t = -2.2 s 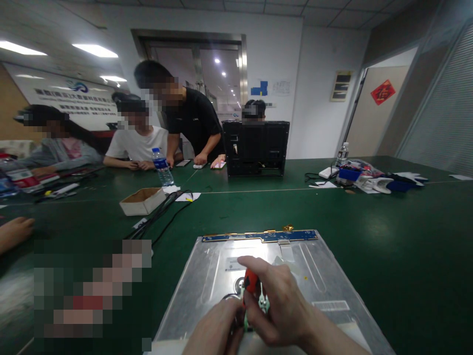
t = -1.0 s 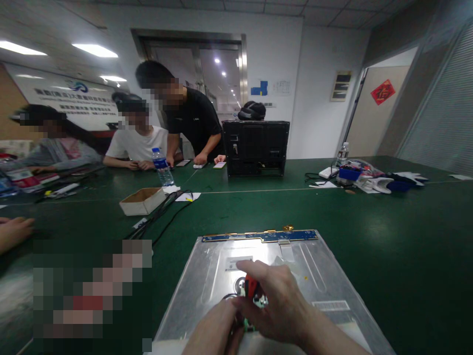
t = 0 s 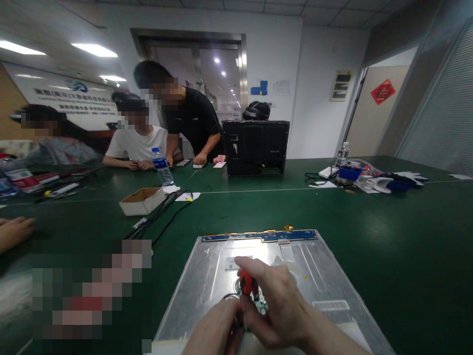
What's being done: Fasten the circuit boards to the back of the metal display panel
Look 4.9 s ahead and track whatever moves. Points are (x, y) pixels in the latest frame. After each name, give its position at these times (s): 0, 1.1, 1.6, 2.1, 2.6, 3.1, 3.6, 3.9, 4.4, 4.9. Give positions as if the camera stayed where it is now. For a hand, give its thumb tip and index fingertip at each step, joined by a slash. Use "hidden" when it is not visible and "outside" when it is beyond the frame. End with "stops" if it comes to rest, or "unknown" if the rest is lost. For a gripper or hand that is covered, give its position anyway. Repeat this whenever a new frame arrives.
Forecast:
right hand: (247, 304)/(233, 265) (237, 302)/(234, 269) (246, 295)/(235, 268) (241, 296)/(234, 270) (247, 299)/(234, 266) (240, 300)/(235, 273) (247, 298)/(233, 267) (241, 297)/(233, 270) (246, 300)/(233, 268) (240, 300)/(232, 273)

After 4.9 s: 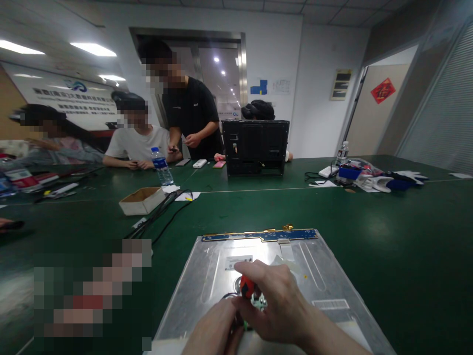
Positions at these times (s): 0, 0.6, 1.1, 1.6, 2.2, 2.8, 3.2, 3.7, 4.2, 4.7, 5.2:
right hand: (240, 299)/(232, 272) (244, 296)/(234, 269) (247, 303)/(232, 264) (236, 303)/(234, 274) (241, 296)/(235, 270) (248, 302)/(234, 266) (236, 301)/(232, 272) (246, 294)/(232, 261) (241, 295)/(233, 268) (237, 292)/(230, 267) (243, 290)/(237, 263)

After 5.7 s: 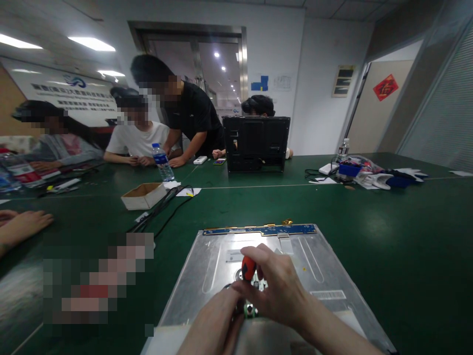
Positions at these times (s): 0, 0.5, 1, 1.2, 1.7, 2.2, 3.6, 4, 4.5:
left hand: (242, 315)/(250, 307) (241, 316)/(248, 311) (239, 316)/(249, 308) (241, 317)/(252, 307) (241, 317)/(251, 306) (243, 319)/(255, 300) (241, 325)/(252, 305) (243, 319)/(253, 305) (239, 316)/(253, 303)
right hand: (238, 281)/(239, 255) (245, 280)/(236, 252) (237, 282)/(236, 249) (242, 278)/(237, 245) (234, 285)/(238, 255) (243, 282)/(235, 249) (242, 282)/(235, 256) (246, 287)/(236, 251) (235, 283)/(229, 255)

